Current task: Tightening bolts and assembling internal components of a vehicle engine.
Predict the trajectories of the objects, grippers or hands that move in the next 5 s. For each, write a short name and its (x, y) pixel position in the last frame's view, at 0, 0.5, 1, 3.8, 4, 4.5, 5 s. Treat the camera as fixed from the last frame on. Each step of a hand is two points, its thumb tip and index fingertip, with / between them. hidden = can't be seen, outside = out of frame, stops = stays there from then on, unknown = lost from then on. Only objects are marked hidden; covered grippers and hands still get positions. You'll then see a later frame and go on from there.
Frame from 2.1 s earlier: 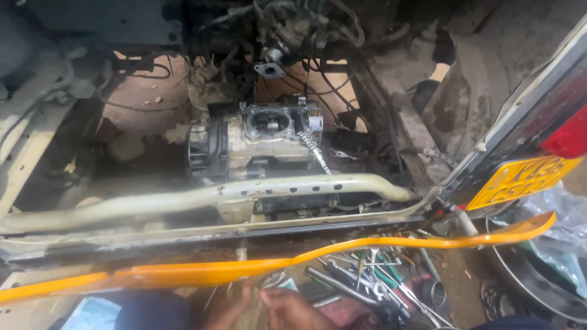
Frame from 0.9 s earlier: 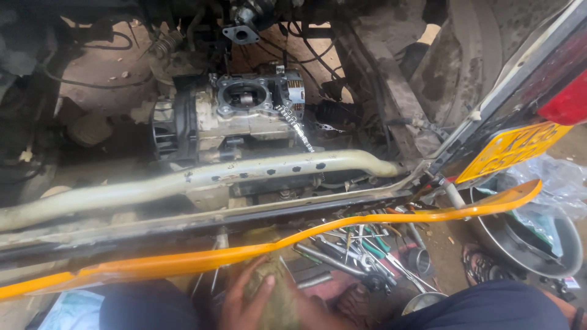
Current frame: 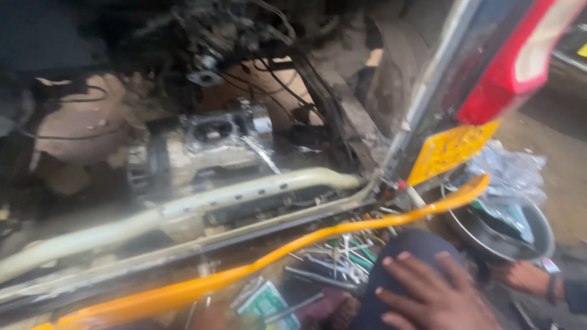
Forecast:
small shiny round bearing: hidden hidden hidden hidden hidden (254, 313) (268, 308)
right hand: (414, 312)/(409, 290) outside outside unknown

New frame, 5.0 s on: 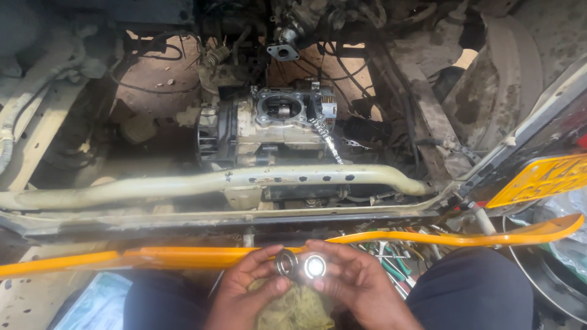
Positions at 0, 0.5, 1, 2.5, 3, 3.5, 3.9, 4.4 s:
olive-green cloth rag: (293, 310) (295, 312) (283, 306) (266, 295) (259, 300) (270, 292) (276, 296) (277, 306)
steel ring-shaped engine part: (286, 263) (294, 269) (298, 271) (316, 256) (315, 258) (291, 294) (293, 285) (290, 289)
small shiny round bearing: (315, 266) (309, 267) (309, 269) (334, 278) (331, 280) hidden hidden hidden
left hand: (284, 284)/(282, 249) (289, 292)/(290, 256) (305, 296)/(297, 253) (261, 277)/(255, 257) outside/(247, 313) (278, 309)/(288, 295) (262, 320)/(271, 298) (263, 320)/(274, 299)
right hand: (316, 284)/(308, 247) (312, 284)/(309, 256) (318, 283)/(314, 256) (334, 262)/(314, 236) (335, 263)/(318, 241) (295, 310)/(292, 283) (295, 296)/(287, 279) (301, 297)/(291, 276)

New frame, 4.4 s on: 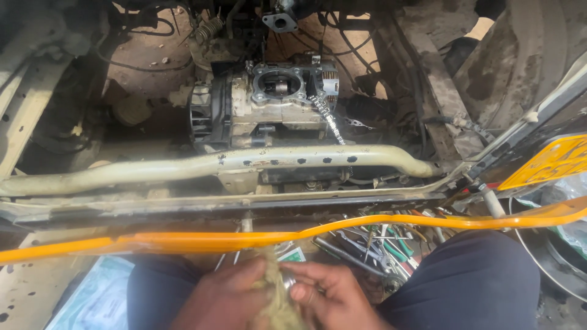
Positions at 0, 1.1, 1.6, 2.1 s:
olive-green cloth rag: (276, 298) (280, 287) (293, 275) (293, 275)
steel ring-shaped engine part: (288, 281) (314, 241) (322, 239) (326, 238)
left hand: (261, 313)/(272, 292) (237, 298)/(247, 275) unknown
right hand: (299, 289)/(289, 267) (327, 242)/(305, 228) (332, 245)/(318, 227) (334, 245)/(325, 223)

